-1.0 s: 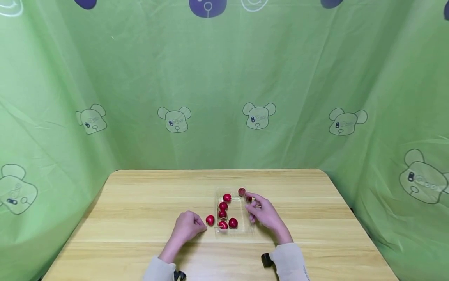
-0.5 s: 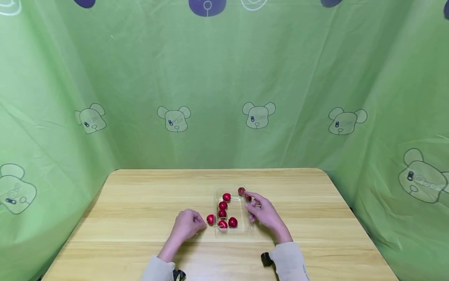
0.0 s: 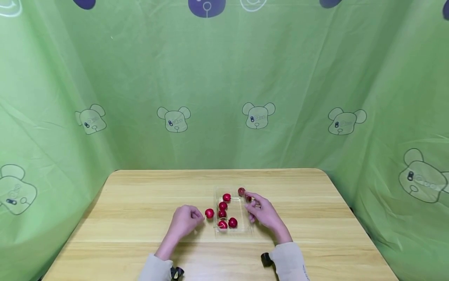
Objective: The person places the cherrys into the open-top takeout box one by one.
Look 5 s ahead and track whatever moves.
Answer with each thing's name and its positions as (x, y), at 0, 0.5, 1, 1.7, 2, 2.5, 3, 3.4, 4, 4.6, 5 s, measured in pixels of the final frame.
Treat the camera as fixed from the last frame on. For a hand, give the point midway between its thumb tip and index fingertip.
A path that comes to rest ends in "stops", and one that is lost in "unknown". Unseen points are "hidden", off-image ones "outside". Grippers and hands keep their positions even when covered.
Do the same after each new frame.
red cherry: (210, 213) (208, 208) (211, 204) (217, 204) (221, 204) (227, 205) (229, 207) (231, 210) (229, 214) stops
left hand: (214, 218) (213, 212) (216, 207) (222, 206) (226, 206) (231, 208) (233, 209) (236, 210) stops

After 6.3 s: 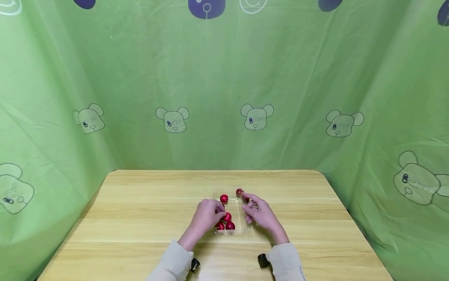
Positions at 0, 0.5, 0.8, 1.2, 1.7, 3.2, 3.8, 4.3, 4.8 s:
left hand: (236, 212) (236, 212) (231, 211) (222, 207) stops
right hand: (253, 199) (253, 199) (253, 200) (251, 200) (249, 200) (265, 199) stops

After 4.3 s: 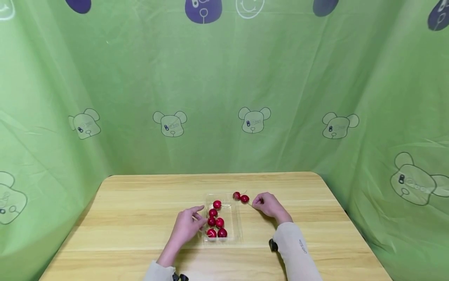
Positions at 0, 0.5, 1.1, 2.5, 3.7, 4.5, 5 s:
red cherry: (245, 199) (246, 195) (245, 191) (233, 196) (225, 204) (223, 211) (222, 211)
right hand: (264, 205) (264, 202) (264, 199) (252, 205) (246, 207) stops

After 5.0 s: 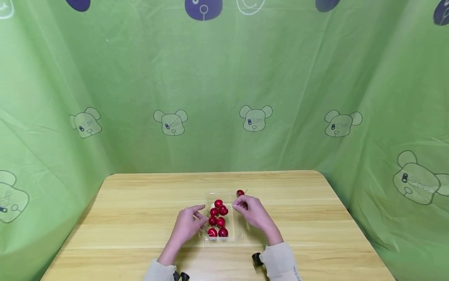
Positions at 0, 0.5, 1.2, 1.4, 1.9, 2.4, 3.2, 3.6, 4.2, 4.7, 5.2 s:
right hand: (244, 206) (242, 207) (240, 209) (240, 210) (240, 211) (239, 212) (240, 211) (241, 210) (251, 199) (260, 187) (259, 190)

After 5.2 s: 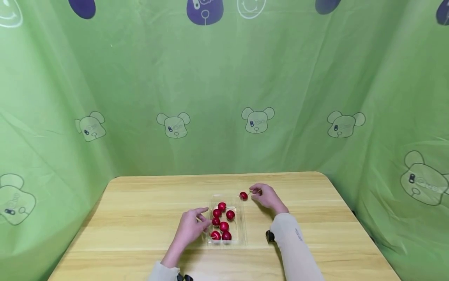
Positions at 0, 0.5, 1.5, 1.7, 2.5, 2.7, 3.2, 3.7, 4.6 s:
red cherry: (243, 196) (243, 196) (243, 195) (243, 195) (242, 192) (241, 191) (239, 191) (236, 195) (228, 205)
right hand: (262, 192) (260, 195) (262, 198) (262, 198) (262, 196) (261, 194) (259, 194) (256, 198) (249, 209)

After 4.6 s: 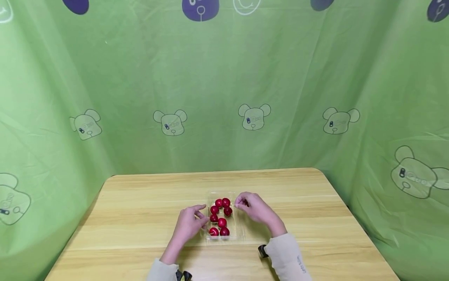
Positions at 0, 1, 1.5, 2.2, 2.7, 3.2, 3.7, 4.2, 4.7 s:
red cherry: (226, 202) (224, 206) (223, 206) (222, 210) (221, 212) (221, 213) stops

